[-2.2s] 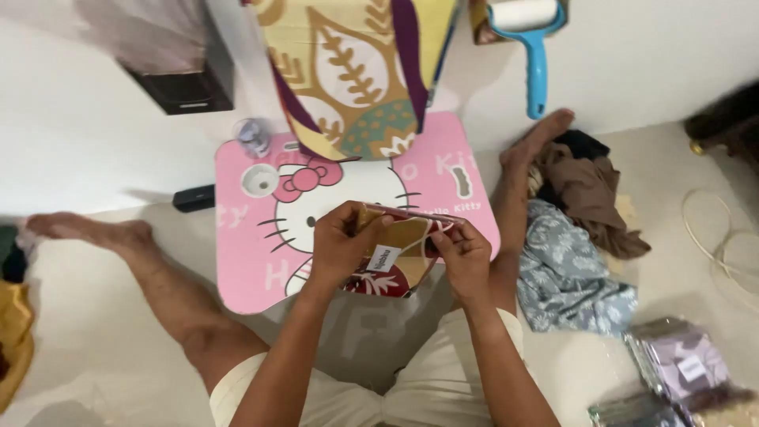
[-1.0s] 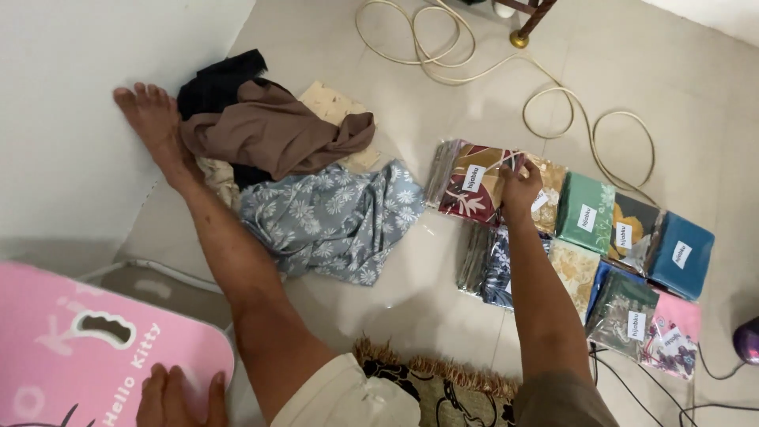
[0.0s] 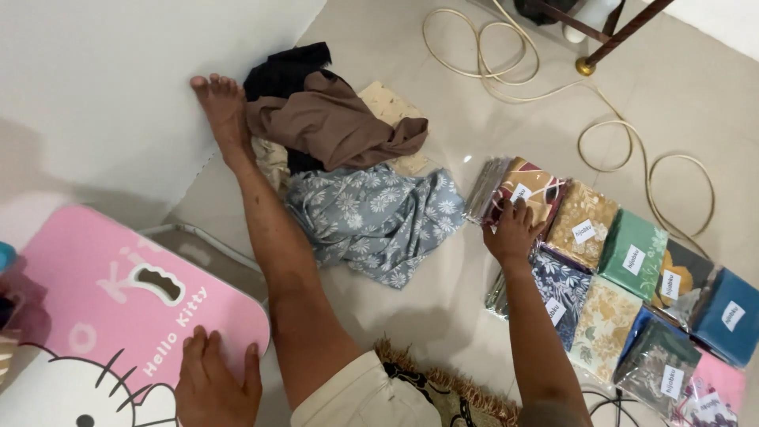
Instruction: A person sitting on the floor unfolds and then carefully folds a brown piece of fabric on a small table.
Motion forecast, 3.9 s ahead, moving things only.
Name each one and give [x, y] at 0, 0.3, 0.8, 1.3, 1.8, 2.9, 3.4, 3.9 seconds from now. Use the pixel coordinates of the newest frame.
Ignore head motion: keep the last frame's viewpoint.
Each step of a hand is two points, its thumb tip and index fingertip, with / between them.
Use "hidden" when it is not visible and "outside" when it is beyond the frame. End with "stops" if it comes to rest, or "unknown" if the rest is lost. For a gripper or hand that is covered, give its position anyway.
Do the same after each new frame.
maroon and gold scarf in plastic packet: [528, 196] [549, 229] stops
blue-grey floral fabric: [374, 221] [374, 221] [398, 179] outside outside outside stops
brown fabric: [336, 125] [336, 125] [336, 125] [336, 125] [336, 125] [368, 129] [294, 285] outside
left hand: [250, 347]/[212, 338] [270, 345]/[232, 331] [279, 334]/[241, 321] [263, 360]/[239, 328] [268, 365]/[279, 340] [278, 377]/[255, 353] [283, 384]/[241, 359] outside
right hand: [486, 225]/[509, 199] [358, 257]/[364, 214] [382, 165]/[375, 166] [345, 289]/[345, 299] [376, 271]/[381, 297] [390, 174]/[399, 156] [424, 323]/[447, 337] outside/[28, 239]

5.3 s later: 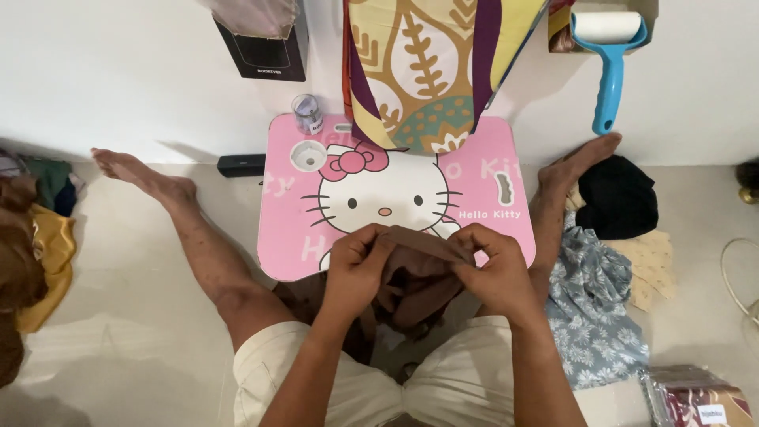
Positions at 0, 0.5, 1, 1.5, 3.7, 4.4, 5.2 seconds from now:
brown fabric: [409, 285] [396, 263] [391, 256] [391, 263] [399, 300] [401, 286] [393, 288]
left hand: [386, 239]/[403, 246] [307, 208]/[315, 227] [278, 200]/[285, 229] [302, 211]/[314, 225] [276, 220]/[292, 187] [346, 243]/[364, 225] [335, 211]/[337, 199]
right hand: [456, 265]/[449, 249] [505, 228]/[503, 220] [500, 238]/[502, 244] [468, 258]/[480, 235] [615, 233]/[617, 220] [469, 238]/[459, 232] [489, 232]/[492, 199]

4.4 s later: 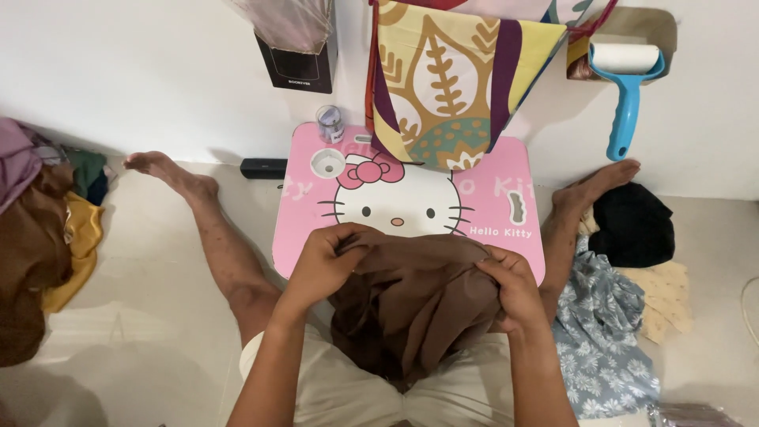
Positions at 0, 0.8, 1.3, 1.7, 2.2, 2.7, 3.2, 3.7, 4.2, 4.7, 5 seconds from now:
brown fabric: [409, 302] [401, 304] [401, 318] [395, 305] [391, 307] [401, 328] [404, 308] [398, 287] [395, 270] [389, 274] [393, 276]
left hand: [359, 255]/[378, 239] [352, 223]/[354, 212] [402, 237]/[384, 273] [373, 262]/[389, 246] [343, 227]/[357, 212] [315, 194]/[325, 193] [378, 182]/[385, 182] [427, 194]/[422, 204] [414, 177]/[408, 189] [411, 188]/[407, 196] [410, 184]/[404, 196]
right hand: [480, 261]/[470, 254] [501, 256]/[505, 223] [414, 290]/[417, 250] [427, 264]/[425, 259] [445, 262]/[435, 221] [526, 231]/[486, 208] [488, 201]/[460, 179] [449, 185]/[445, 169] [444, 189]/[439, 162] [436, 198]/[440, 183] [429, 212]/[432, 204]

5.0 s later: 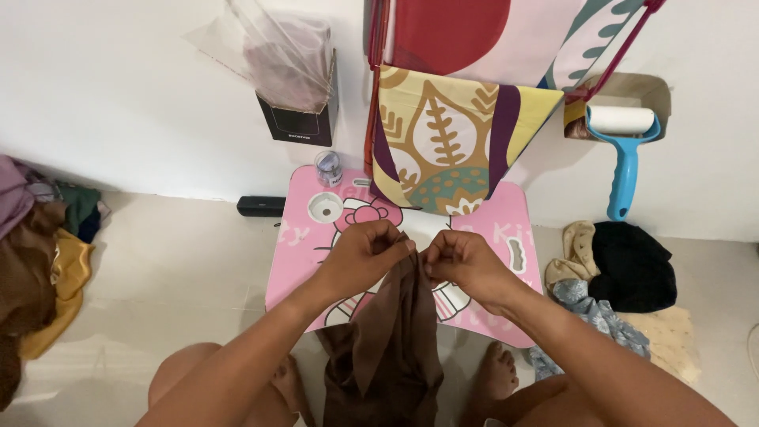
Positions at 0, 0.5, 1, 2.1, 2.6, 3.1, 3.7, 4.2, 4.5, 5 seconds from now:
brown fabric: [389, 338] [383, 343] [389, 349] [382, 355] [378, 359] [415, 363] [441, 353] [401, 343] [394, 340] [388, 331]
left hand: [406, 246]/[401, 256] [390, 252]/[384, 261] [404, 268]/[408, 262] [406, 257]/[409, 241] [411, 282]/[405, 258] [386, 352]/[372, 351] [277, 338]/[239, 329] [212, 277]/[208, 269] [210, 284]/[196, 281] [216, 287]/[214, 265]
right hand: [425, 269]/[428, 261] [442, 276]/[428, 254] [443, 264]/[441, 255] [426, 262]/[423, 247] [425, 272]/[434, 265] [583, 279]/[588, 273] outside [611, 290]/[620, 283] [596, 275]/[606, 275] [593, 264]/[607, 266]

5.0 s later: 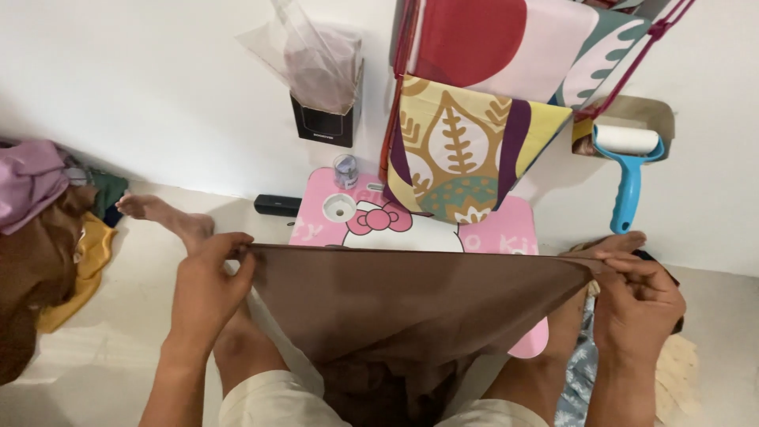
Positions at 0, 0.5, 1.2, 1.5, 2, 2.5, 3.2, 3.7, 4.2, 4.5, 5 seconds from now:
brown fabric: [403, 314] [400, 315] [402, 342] [397, 346] [401, 343] [412, 387] [411, 381] [412, 381] [412, 381] [412, 386] [413, 392]
left hand: [248, 262]/[249, 242] [237, 251]/[235, 235] [250, 295]/[250, 279] [242, 305]/[242, 293] [247, 299]/[229, 274] [449, 331]/[455, 301] [437, 324]/[441, 317] [435, 315]/[442, 320] [434, 313]/[439, 320] [443, 322]/[445, 323] [442, 318]/[445, 315]
right hand: [602, 268]/[615, 270] [583, 277]/[592, 262] [555, 300]/[565, 284] [546, 302]/[557, 287] [542, 302]/[552, 286] [468, 314]/[469, 296] [452, 326]/[465, 310] [449, 325]/[452, 317] [450, 324]/[454, 320] [452, 323]/[457, 319] [438, 327]/[447, 321]

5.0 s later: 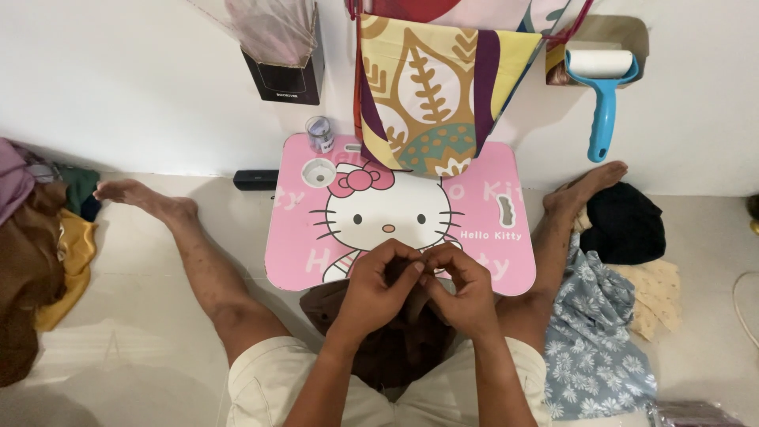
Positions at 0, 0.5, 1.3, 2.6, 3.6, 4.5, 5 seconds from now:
brown fabric: [397, 342] [385, 322] [364, 310] [362, 295] [347, 278] [334, 281] [348, 286]
left hand: [419, 268]/[421, 264] [376, 243]/[380, 240] [366, 224]/[367, 218] [317, 205]/[312, 192] [290, 142]/[277, 132] [93, 203]/[93, 204] [73, 226]/[70, 229]
right hand: [419, 277]/[426, 271] [415, 298]/[420, 306] [381, 333]/[398, 322] [400, 302]/[405, 281] [372, 333]/[380, 327] [493, 289]/[492, 285] [504, 282]/[506, 274]

